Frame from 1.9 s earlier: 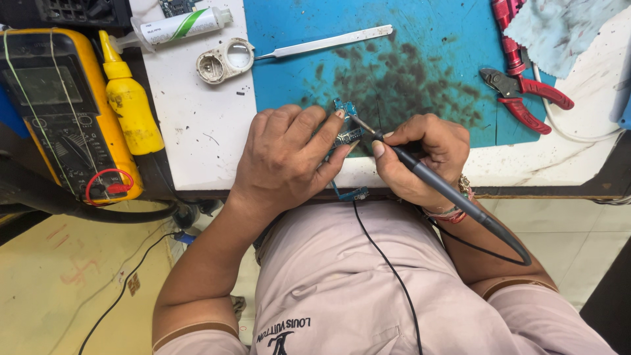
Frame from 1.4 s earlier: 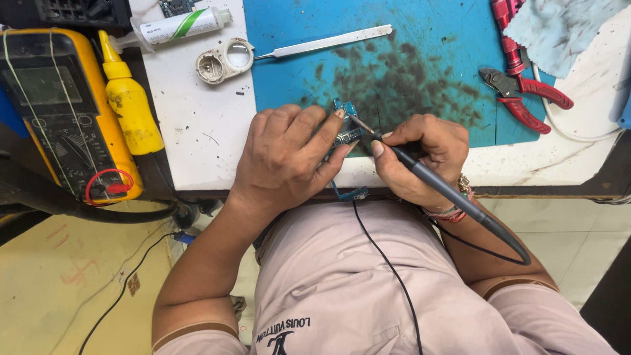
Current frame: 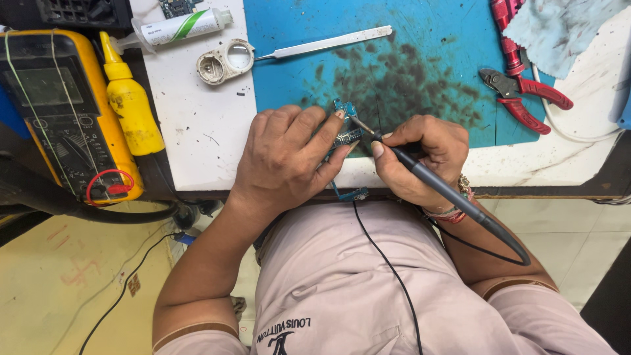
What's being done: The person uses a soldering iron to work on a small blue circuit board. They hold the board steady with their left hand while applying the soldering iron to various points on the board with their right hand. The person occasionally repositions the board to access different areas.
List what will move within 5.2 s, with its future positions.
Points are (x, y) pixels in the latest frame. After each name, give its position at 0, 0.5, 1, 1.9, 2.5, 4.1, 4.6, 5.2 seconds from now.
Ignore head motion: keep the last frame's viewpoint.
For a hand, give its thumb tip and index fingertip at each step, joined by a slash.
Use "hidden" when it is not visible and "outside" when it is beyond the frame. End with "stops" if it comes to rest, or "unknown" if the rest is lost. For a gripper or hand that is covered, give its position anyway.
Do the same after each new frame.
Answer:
grey soldering iron: (438, 185) (438, 184) (438, 185) (439, 184) (438, 185) (520, 120) (511, 116) (500, 110)
right hand: (379, 142)/(397, 142) (379, 142)/(395, 143) (378, 142)/(396, 142) (378, 142)/(394, 142) (378, 141)/(394, 142) (476, 67)/(490, 43) unknown

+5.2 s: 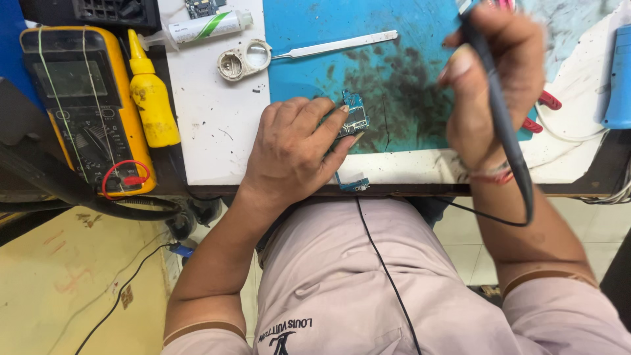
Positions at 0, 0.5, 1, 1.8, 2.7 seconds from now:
grey soldering iron: (495, 94) (439, 167) (437, 172) stops
right hand: (471, 58)/(482, 23) (386, 128)/(395, 122) (379, 132)/(392, 128) (378, 130)/(389, 127) (376, 128)/(388, 125)

